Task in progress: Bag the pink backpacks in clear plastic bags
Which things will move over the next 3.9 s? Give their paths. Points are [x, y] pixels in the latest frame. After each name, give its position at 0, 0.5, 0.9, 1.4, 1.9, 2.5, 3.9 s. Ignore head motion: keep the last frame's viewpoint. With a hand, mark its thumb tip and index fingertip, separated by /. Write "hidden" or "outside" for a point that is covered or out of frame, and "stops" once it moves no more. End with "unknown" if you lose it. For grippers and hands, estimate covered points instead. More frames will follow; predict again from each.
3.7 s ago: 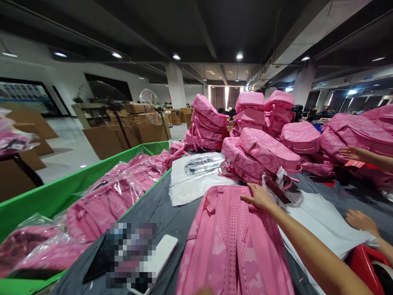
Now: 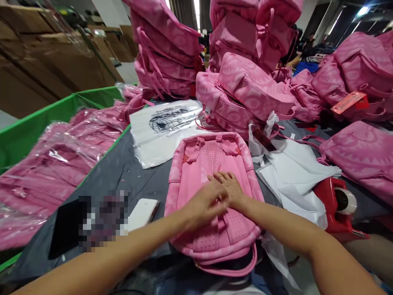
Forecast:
pink backpack: [213, 193] [218, 194] [217, 199] [210, 207] [213, 192] [212, 177] [211, 197]
left hand: [225, 197]/[226, 197] [226, 208]/[228, 194] [222, 206]/[229, 191] [226, 245]/[226, 214] [217, 175]/[214, 162] [209, 179]/[211, 164] [216, 174]/[214, 160]
right hand: [214, 189]/[208, 178] [215, 208]/[209, 203] [219, 251]/[218, 245] [218, 181]/[214, 179] [222, 161]/[216, 156] [182, 139]/[184, 137] [217, 131]/[220, 136]

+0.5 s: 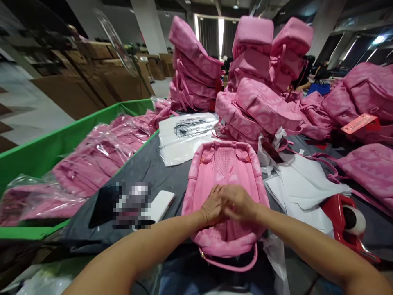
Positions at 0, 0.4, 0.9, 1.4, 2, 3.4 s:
pink backpack: [225, 195] [224, 200] [217, 206] [220, 194] [221, 181] [218, 198]
left hand: [232, 208]/[235, 196] [228, 207]/[236, 194] [229, 243]/[231, 214] [226, 178]/[224, 166] [218, 183]/[221, 168] [226, 176]/[225, 164]
right hand: [223, 204]/[218, 200] [222, 249]/[222, 243] [227, 182]/[223, 180] [231, 166]/[227, 161] [197, 145]/[200, 143] [230, 137]/[232, 141]

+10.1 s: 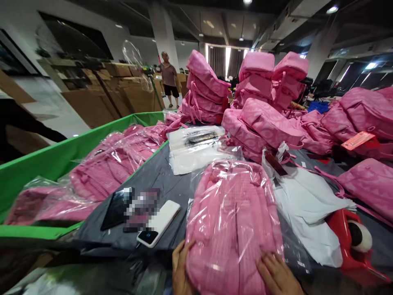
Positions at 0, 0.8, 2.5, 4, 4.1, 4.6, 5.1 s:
pink backpack: [233, 225] [227, 182] [231, 193] [219, 196] [217, 178] [214, 179] [214, 179]
clear printed plastic bag: [233, 221] [225, 182] [232, 193] [219, 199] [217, 183] [214, 194] [214, 194]
left hand: [185, 255]/[190, 238] [209, 221]/[217, 209] [204, 234]/[193, 213] [193, 223]/[189, 227] [182, 222]/[173, 230] [226, 240]/[228, 230] [245, 238]/[245, 240]
right hand: [260, 286]/[254, 265] [231, 223]/[224, 211] unknown

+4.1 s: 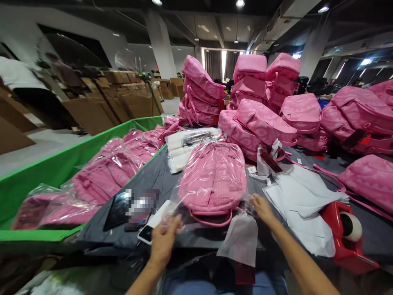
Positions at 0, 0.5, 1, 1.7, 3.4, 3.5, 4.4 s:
pink backpack: [213, 178] [210, 179] [210, 179] [210, 179] [216, 181] [215, 182] [222, 180]
clear printed plastic bag: [212, 182] [210, 193] [210, 193] [210, 193] [215, 197] [214, 199] [220, 201]
left hand: [179, 221]/[171, 229] [223, 238]/[225, 228] [241, 235]/[242, 237] [247, 252]/[253, 249] [263, 184]/[256, 187] [260, 183]/[253, 182] [230, 201]/[237, 191]
right hand: [251, 198]/[255, 208] [242, 245]/[240, 234] [244, 280]/[249, 244] [281, 288]/[264, 270] [256, 225]/[251, 215] [258, 228]/[257, 217] [275, 245]/[270, 230]

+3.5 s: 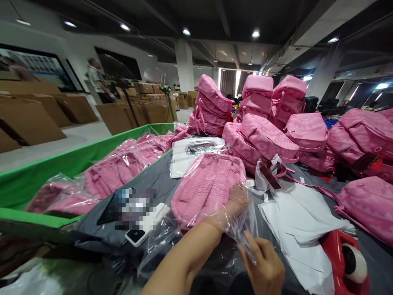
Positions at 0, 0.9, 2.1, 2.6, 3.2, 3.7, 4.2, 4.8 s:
pink backpack: [209, 188] [216, 187] [216, 194] stops
clear printed plastic bag: [204, 205] [212, 209] [214, 214] [219, 214] [218, 216] [218, 205] stops
left hand: [254, 194]/[248, 193] [221, 210]/[230, 201] [129, 273]/[135, 263] [150, 250]/[148, 259] [137, 255]/[137, 250] [137, 251]/[137, 261] [151, 230]/[152, 232] [210, 249]/[207, 242]
right hand: [244, 242]/[243, 229] [262, 266]/[260, 249] outside unknown

